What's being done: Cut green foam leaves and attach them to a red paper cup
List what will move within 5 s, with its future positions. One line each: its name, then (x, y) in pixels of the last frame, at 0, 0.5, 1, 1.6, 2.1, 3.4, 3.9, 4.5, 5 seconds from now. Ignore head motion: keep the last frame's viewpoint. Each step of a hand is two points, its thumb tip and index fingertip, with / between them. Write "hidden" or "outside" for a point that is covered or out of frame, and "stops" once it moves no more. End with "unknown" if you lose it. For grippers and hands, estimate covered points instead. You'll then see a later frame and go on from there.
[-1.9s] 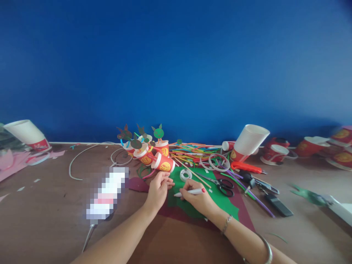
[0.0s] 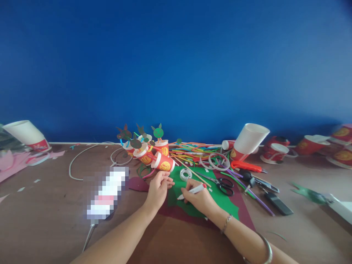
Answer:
left hand: (168, 179)/(170, 175) (168, 179)/(170, 175) (168, 179)/(170, 175) (165, 171)/(169, 175) stops

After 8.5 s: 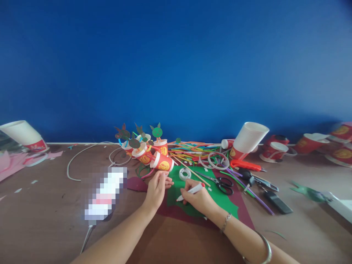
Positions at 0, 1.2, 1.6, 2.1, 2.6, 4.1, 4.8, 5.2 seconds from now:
white marker with red end: (191, 192) (193, 186) (193, 185) (193, 185) (194, 185) (194, 185) (190, 189) (189, 188)
right hand: (181, 190)/(187, 195) (184, 183)/(188, 189) (182, 182)/(187, 187) (183, 183)/(188, 189) (185, 183)/(188, 188) (183, 182)/(188, 188) (180, 186)/(183, 190) (180, 186)/(183, 191)

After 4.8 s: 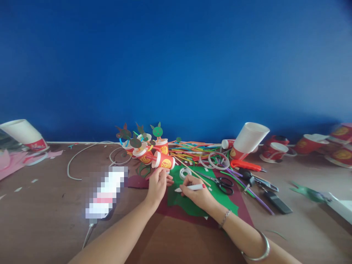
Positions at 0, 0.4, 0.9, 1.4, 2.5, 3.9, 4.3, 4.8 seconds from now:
white marker with red end: (190, 188) (190, 188) (189, 189) (189, 188) (198, 179) (195, 185) stops
right hand: (181, 186)/(184, 190) (180, 186)/(183, 190) (180, 187)/(183, 191) (179, 187)/(182, 190) (189, 173)/(188, 179) (186, 183)/(189, 185) stops

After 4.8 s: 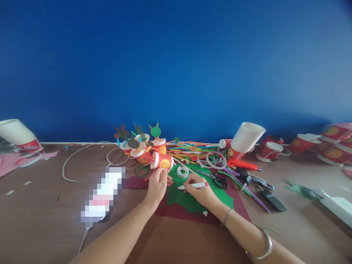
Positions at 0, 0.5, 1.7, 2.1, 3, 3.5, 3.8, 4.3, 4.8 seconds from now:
white marker with red end: (194, 186) (192, 186) (205, 196) stops
right hand: (185, 183)/(187, 188) (183, 184)/(187, 188) (193, 192)/(199, 198) (193, 193)/(198, 197) (191, 192)/(197, 198) (192, 194)/(198, 199) (193, 194)/(199, 199) (193, 192)/(198, 198) (194, 191)/(199, 196)

